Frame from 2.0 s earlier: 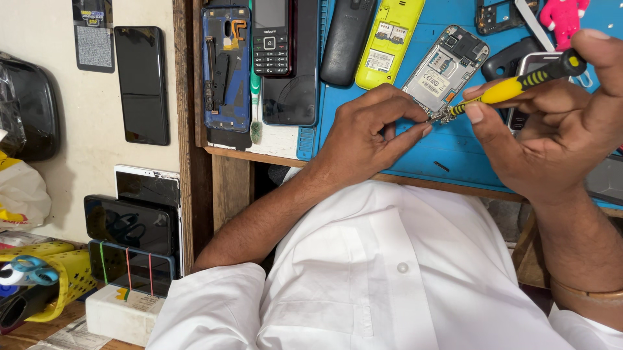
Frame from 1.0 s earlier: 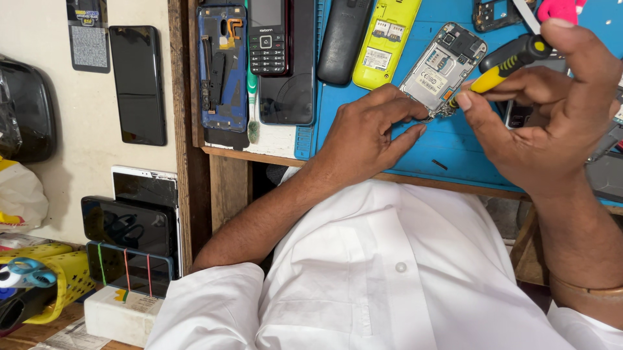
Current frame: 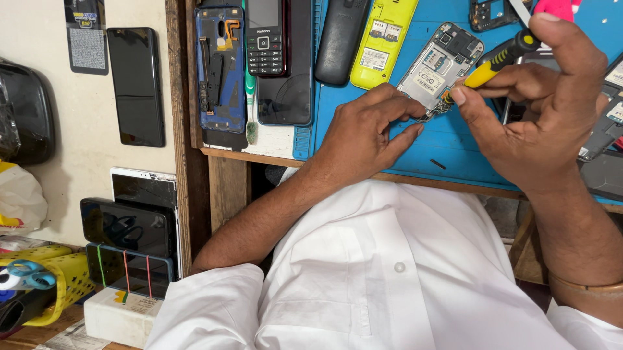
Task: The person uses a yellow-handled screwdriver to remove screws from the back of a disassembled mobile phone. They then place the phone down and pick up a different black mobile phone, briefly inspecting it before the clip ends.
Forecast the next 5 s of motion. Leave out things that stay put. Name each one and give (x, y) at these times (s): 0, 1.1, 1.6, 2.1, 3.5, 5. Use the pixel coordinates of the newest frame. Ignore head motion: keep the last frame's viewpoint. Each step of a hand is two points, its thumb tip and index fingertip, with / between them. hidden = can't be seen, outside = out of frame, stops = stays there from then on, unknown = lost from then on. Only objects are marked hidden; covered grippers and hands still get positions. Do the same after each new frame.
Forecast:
yellow and black screwdriver: (482, 75) (447, 89) (448, 92) (449, 90) (474, 60) (462, 83)
disassembled phone with exposed silver back: (440, 70) (413, 80) (415, 81) (417, 81) (412, 75) (411, 76)
left hand: (421, 131)/(420, 112) (409, 131)/(409, 119) (406, 134)/(408, 120) (409, 133)/(411, 118) (412, 131)/(406, 120) (407, 135)/(402, 122)
right hand: (466, 90)/(540, 37) (433, 105)/(489, 48) (434, 107)/(491, 50) (435, 106)/(493, 46) (456, 81)/(525, 11) (437, 105)/(513, 49)

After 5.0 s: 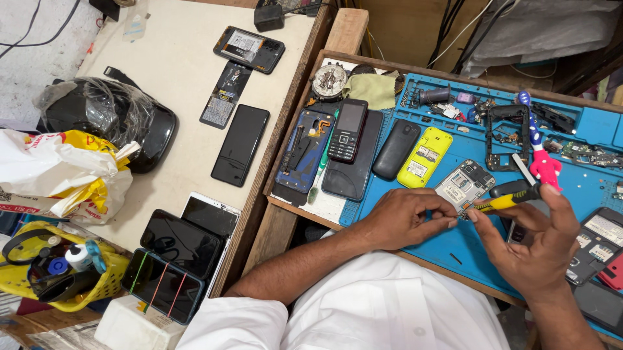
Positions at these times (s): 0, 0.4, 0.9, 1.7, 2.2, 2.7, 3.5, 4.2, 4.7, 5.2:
yellow and black screwdriver: (502, 202) (498, 202) (493, 201) (489, 202) (520, 189) (505, 194) (499, 197) (534, 193) (559, 195) (527, 193)
disassembled phone with exposed silver back: (463, 188) (464, 188) (465, 187) (464, 187) (470, 185) (472, 188) (471, 189) (473, 188) (479, 190) (487, 192)
left hand: (452, 228)/(449, 219) (451, 222)/(450, 212) (451, 219)/(449, 210) (449, 219)/(447, 211) (454, 223)/(456, 198) (455, 223)/(456, 202) (456, 224)/(456, 207) (454, 222)/(460, 199) (453, 226)/(461, 173) (464, 227)/(466, 192)
right hand: (479, 214)/(542, 188) (474, 216)/(537, 188) (468, 213)/(526, 190) (466, 213)/(520, 192) (487, 209)/(560, 181) (480, 208)/(541, 179) (477, 212)/(531, 181) (504, 214)/(568, 190) (524, 210)/(589, 199) (492, 210)/(581, 179)

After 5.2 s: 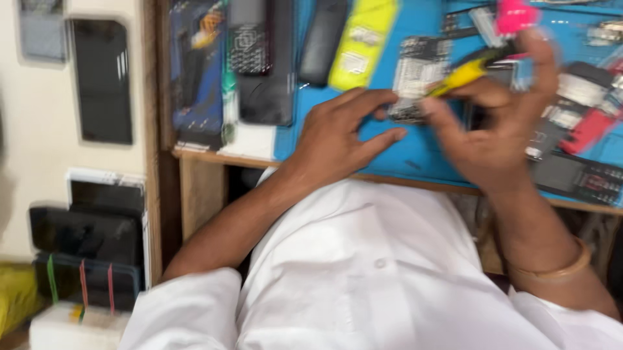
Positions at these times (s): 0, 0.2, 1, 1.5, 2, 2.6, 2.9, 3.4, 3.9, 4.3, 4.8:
yellow and black screwdriver: (465, 74) (470, 71) (472, 78) (475, 81) (487, 66) (564, 50) (566, 53) (484, 92) (357, 128) (426, 97) (490, 65)
disassembled phone with exposed silver back: (420, 80) (428, 71) (417, 91) (410, 95) (413, 85) (419, 86) stops
left hand: (400, 134)/(394, 91) (415, 122)/(407, 99) (404, 132)/(402, 118) (396, 130)/(398, 120) (401, 120)/(402, 111) (377, 90)/(390, 78) (389, 110)/(397, 89) (348, 76)/(365, 55) (318, 79)/(322, 59) (326, 92)/(336, 67) (388, 128)/(393, 108)
right hand: (427, 105)/(531, 37) (433, 100)/(543, 36) (431, 109)/(533, 32) (434, 110)/(534, 49) (457, 97)/(559, 39) (514, 78)/(513, 79) (513, 75)/(514, 77) (452, 108)/(466, 95) (355, 137)/(390, 117) (414, 106)/(441, 94) (470, 78)/(463, 84)

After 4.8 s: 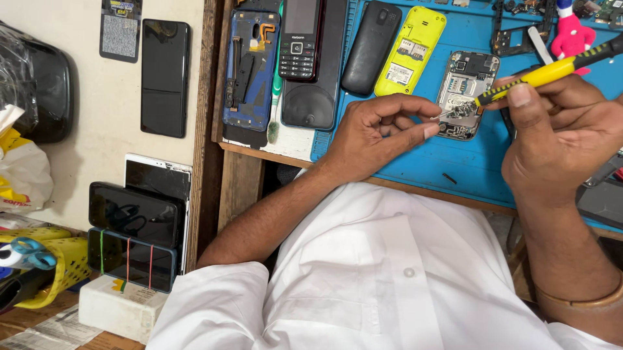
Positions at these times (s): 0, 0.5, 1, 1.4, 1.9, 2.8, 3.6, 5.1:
yellow and black screwdriver: (543, 76) (541, 78) (538, 90) (535, 93) (516, 99) outside (558, 51) (546, 59)
disassembled phone with exposed silver back: (465, 95) (465, 95) (465, 95) (465, 95) (465, 95) (459, 95) (445, 106) (447, 104)
left hand: (429, 132)/(435, 113) (427, 128)/(431, 120) (428, 131)/(429, 120) (430, 131)/(431, 123) (429, 128)/(431, 120) (437, 140)/(434, 116) (426, 148)/(428, 138) (428, 148)/(429, 138)
right hand: (520, 88)/(511, 94) (516, 85)/(509, 92) (509, 101)/(511, 95) (505, 103)/(515, 96) (484, 116)/(588, 77) (591, 72)/(620, 55) (540, 80)/outside (531, 86)/outside

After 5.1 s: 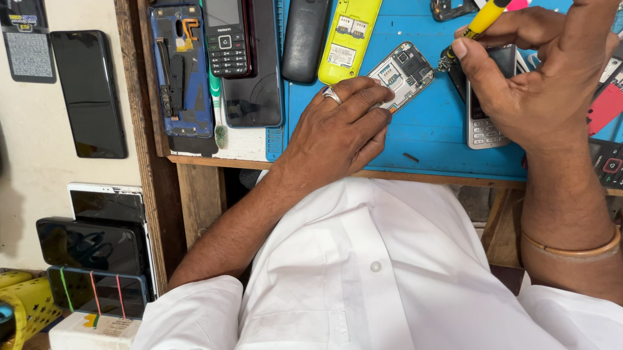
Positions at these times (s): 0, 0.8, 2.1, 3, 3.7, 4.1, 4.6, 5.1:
yellow and black screwdriver: (485, 17) (484, 20) (500, 17) (508, 20) (507, 24) (492, 28) (480, 33) (479, 33)
left hand: (382, 131)/(382, 120) (382, 131)/(382, 120) (415, 103)/(406, 79) (430, 89)/(425, 75) (429, 93)/(426, 79) (422, 91)/(417, 72) stops
right hand: (477, 48)/outside (479, 56)/outside (483, 54)/outside (488, 59)/(540, 16) (484, 54)/(539, 13) (482, 59)/(552, 10) (470, 58)/(533, 16) (470, 62)/(531, 20)

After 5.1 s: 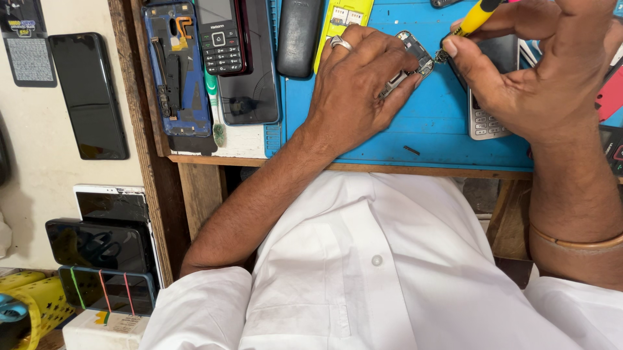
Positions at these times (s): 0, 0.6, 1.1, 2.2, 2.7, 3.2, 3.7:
yellow and black screwdriver: (476, 17) (478, 16) (477, 17) (462, 21) (460, 26) (465, 16) (460, 21)
right hand: (469, 48)/(530, 1) (474, 52)/(523, 7) (459, 39)/outside (446, 50)/outside (441, 57)/(500, 0) (440, 57)/outside (450, 61)/(497, 23)

